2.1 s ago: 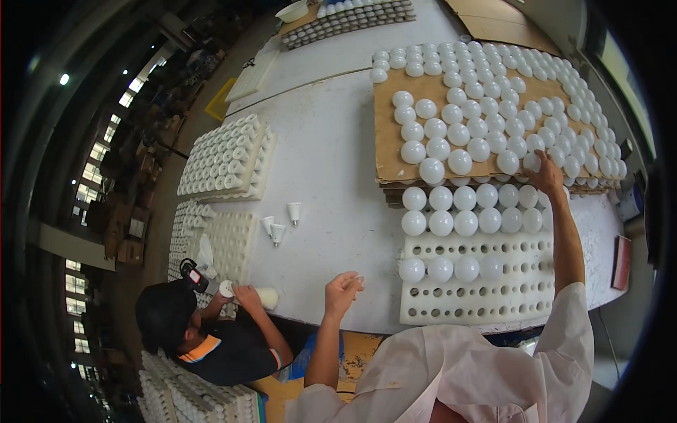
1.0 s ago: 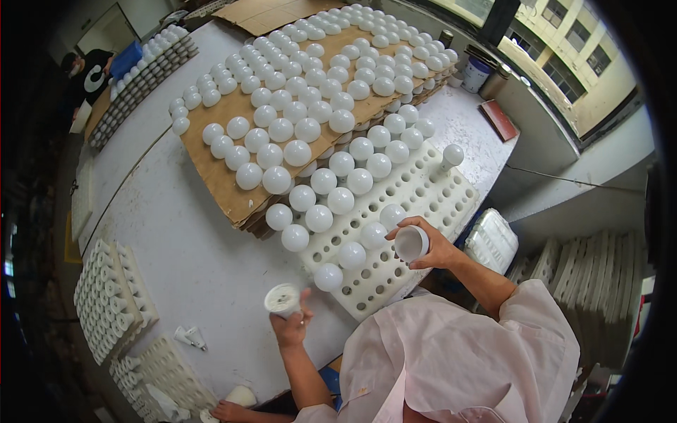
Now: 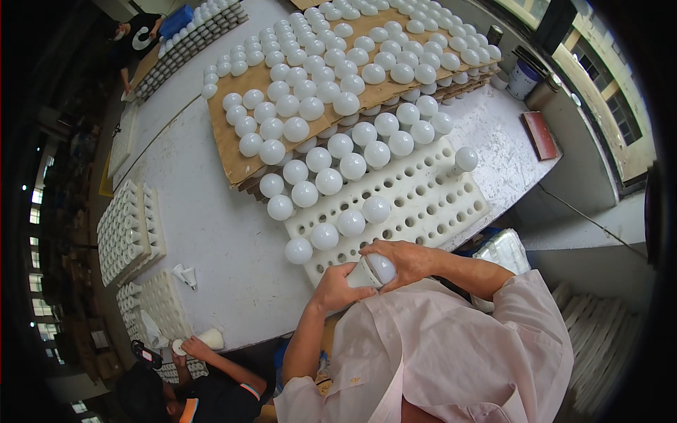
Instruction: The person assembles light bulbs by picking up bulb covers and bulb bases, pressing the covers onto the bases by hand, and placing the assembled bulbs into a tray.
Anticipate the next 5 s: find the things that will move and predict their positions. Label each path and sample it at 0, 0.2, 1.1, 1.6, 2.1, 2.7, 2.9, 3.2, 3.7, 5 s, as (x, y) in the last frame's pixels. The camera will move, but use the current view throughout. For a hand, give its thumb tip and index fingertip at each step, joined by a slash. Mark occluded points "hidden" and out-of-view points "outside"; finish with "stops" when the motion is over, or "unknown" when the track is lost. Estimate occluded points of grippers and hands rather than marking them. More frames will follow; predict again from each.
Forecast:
white dome bulb cover: (381, 269) (378, 270) (422, 219) hidden hidden (447, 170) stops
white dome bulb cover: (346, 104) (346, 104) (346, 104) (346, 104) (366, 95) (386, 226) (385, 239) (386, 252) (389, 264) (374, 285)
white conical bulb base: (361, 276) (361, 277) (401, 224) hidden hidden (436, 182) stops
white conical bulb base: hidden hidden (200, 300) (200, 300) (200, 300) (225, 296) (268, 286) (349, 272) (364, 281) (352, 295)
left hand: (374, 292)/(369, 275) (375, 293)/(369, 278) (351, 269)/(343, 255) (292, 287)/(288, 280) (209, 310)/(196, 302) (236, 296)/(227, 290) (282, 296)/(281, 275) (357, 288)/(358, 272) (374, 295)/(369, 274) (373, 292)/(368, 286)
right hand: (383, 293)/(364, 254) (381, 294)/(360, 255) (415, 232)/(414, 203) (390, 141)/(390, 115) (364, 108)/(371, 84) (384, 250)/(381, 202) (387, 260)/(377, 220) (388, 277)/(370, 237) (392, 288)/(369, 253) (369, 296)/(359, 281)

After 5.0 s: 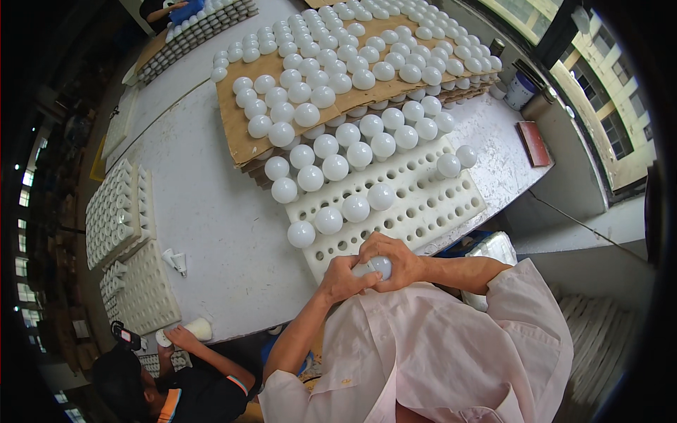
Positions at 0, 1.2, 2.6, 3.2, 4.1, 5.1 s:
white dome bulb cover: (380, 268) (424, 177) stops
white dome bulb cover: (307, 114) (307, 114) (375, 190) (380, 237) (366, 252) (410, 186)
white conical bulb base: (362, 272) hidden hidden (419, 181) (419, 181) hidden
white conical bulb base: (179, 262) (179, 262) (227, 260) (352, 253) (348, 256) (396, 188)
left hand: (377, 275)/(371, 272) (259, 265)/(262, 262) (227, 264)/(232, 254) (361, 276)/(357, 250) (367, 271)/(359, 263) (312, 259)/(314, 245)
right hand: (374, 280)/(366, 262) (423, 191)/(422, 166) (377, 214)/(376, 174) (384, 265)/(363, 225) (369, 275)/(345, 237) (409, 196)/(408, 171)

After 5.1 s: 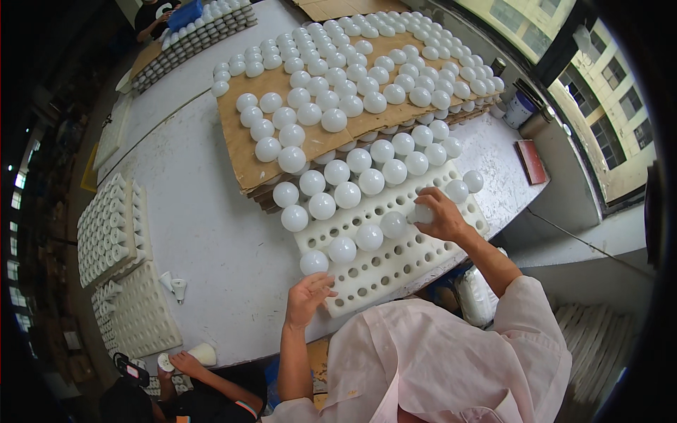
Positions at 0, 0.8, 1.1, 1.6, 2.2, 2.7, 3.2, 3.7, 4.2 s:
white dome bulb cover: (291, 160) (297, 161) (332, 166) (387, 258) (404, 275) (395, 285) (399, 291) (459, 245) (484, 202)
white conical bulb base: (179, 289) (179, 289) (191, 289) (330, 289) (390, 286) (383, 292) (384, 294) (444, 246) hidden
left hand: (326, 289)/(325, 274) (193, 302)/(178, 294) (205, 295)/(192, 294) (336, 307)/(335, 284) (387, 300)/(381, 283) (387, 303)/(379, 291) (392, 306)/(382, 291) (372, 295)/(366, 283) (327, 303)/(323, 300)
right hand: (420, 224)/(420, 200) (313, 173)/(291, 155) (329, 181)/(331, 153) (385, 284)/(373, 241) (404, 299)/(386, 261) (394, 304)/(376, 273) (390, 307)/(381, 281) (443, 262)/(454, 234) (481, 175)/(491, 162)

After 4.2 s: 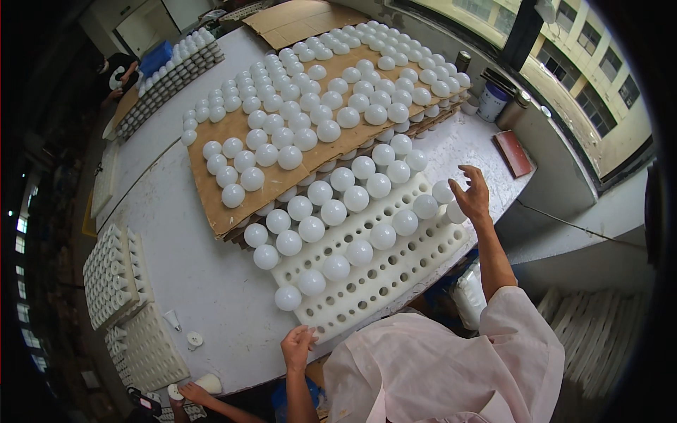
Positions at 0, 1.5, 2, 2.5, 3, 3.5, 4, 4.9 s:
white dome bulb cover: (348, 117) (375, 261) (357, 301) (358, 313) (359, 319) (360, 296) (438, 229) hidden
white dome bulb cover: (328, 131) (328, 131) (328, 131) (328, 131) (328, 131) (328, 131) (328, 131) (342, 139)
white conical bulb base: (195, 339) (222, 331) (324, 328) (333, 329) (333, 333) (344, 319) hidden hidden
left hand: (311, 332)/(309, 328) (239, 330)/(230, 326) (349, 329)/(345, 309) (357, 331)/(349, 319) (359, 330)/(352, 320) (339, 295)/(358, 301) (344, 305)/(349, 298) (215, 344)/(201, 344)
right hand: (450, 184)/(460, 168) (378, 282)/(370, 238) (366, 320)/(340, 286) (366, 330)/(340, 299) (359, 331)/(340, 313) (360, 317)/(349, 279) (431, 238)/(438, 214) (350, 146)/(351, 123)

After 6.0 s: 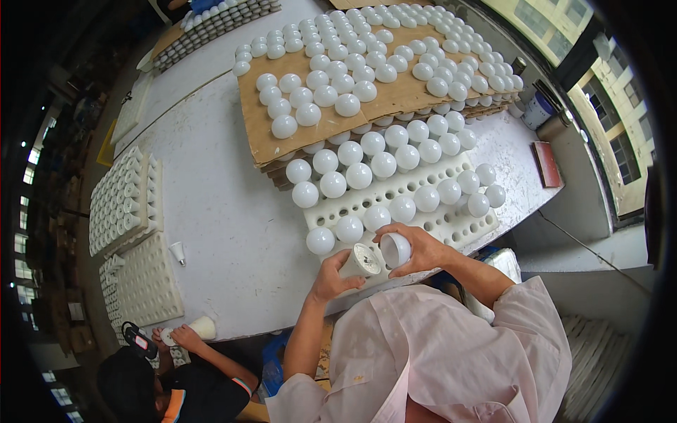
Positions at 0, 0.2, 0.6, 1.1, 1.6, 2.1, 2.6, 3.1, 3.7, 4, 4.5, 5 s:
white dome bulb cover: (395, 250) (396, 257) (387, 269) (395, 274) (461, 221) (460, 219) stops
white dome bulb cover: (347, 105) (347, 105) (347, 105) (347, 105) (347, 105) (347, 105) (356, 117) (406, 209) (398, 250) (396, 250) (386, 269) (398, 273)
white conical bulb base: (362, 262) (381, 270) (384, 280) (395, 282) (460, 212) hidden hidden hidden hidden hidden hidden hidden
white conical bulb base: hidden hidden (227, 276) (227, 276) (227, 276) (227, 276) (240, 283) (297, 256) (378, 258) (375, 258) (371, 273) (381, 277)
left hand: (362, 278)/(361, 254) (373, 285)/(371, 261) (379, 287)/(374, 268) (387, 288)/(382, 275) (348, 283)/(349, 271) (222, 298)/(208, 286) (248, 288)/(238, 274) (314, 268)/(312, 255) (375, 281)/(375, 259) (373, 281)/(372, 259) (378, 287)/(373, 270) (393, 287)/(387, 272)
right hand: (393, 277)/(379, 235) (394, 283)/(378, 243) (391, 292)/(372, 254) (387, 287)/(382, 267) (452, 233)/(457, 209) (387, 147)/(385, 122) (359, 135)/(361, 105) (403, 237)/(397, 197) (392, 280)/(382, 237) (390, 278)/(379, 238) (382, 293)/(370, 254) (389, 286)/(385, 266)

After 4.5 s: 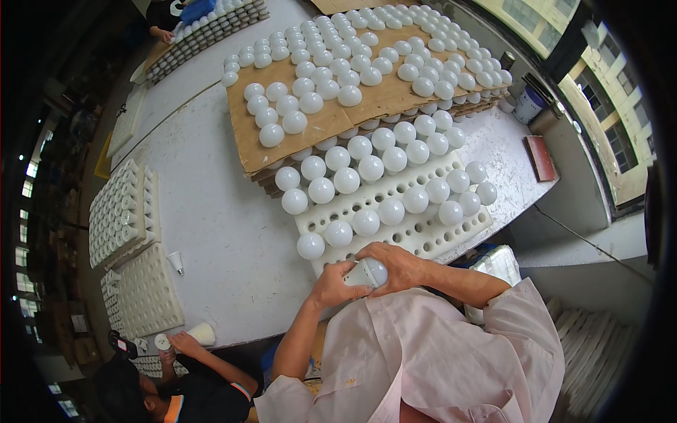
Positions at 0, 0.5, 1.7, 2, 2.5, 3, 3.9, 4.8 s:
white dome bulb cover: (374, 272) (387, 275) (428, 225) (428, 225) (428, 225) (428, 225) (428, 225) hidden
white dome bulb cover: (294, 122) (294, 122) (294, 122) (305, 124) (396, 124) (422, 222) (396, 273) (374, 282)
white conical bulb base: (176, 261) (176, 261) (176, 261) (181, 257) (187, 254) (316, 265) (375, 283) hidden
left hand: (368, 290)/(364, 273) (383, 289)/(378, 275) (250, 261)/(243, 257) (197, 259)/(184, 265) (192, 255)/(182, 257) (314, 278)/(321, 261) (380, 290)/(378, 276) (373, 282)/(370, 278)
right hand: (373, 296)/(359, 257) (379, 289)/(373, 269) (335, 153)/(323, 126) (307, 137)/(305, 111) (406, 128)/(409, 108) (412, 250)/(416, 201) (395, 297)/(379, 258) (380, 287)/(356, 272)

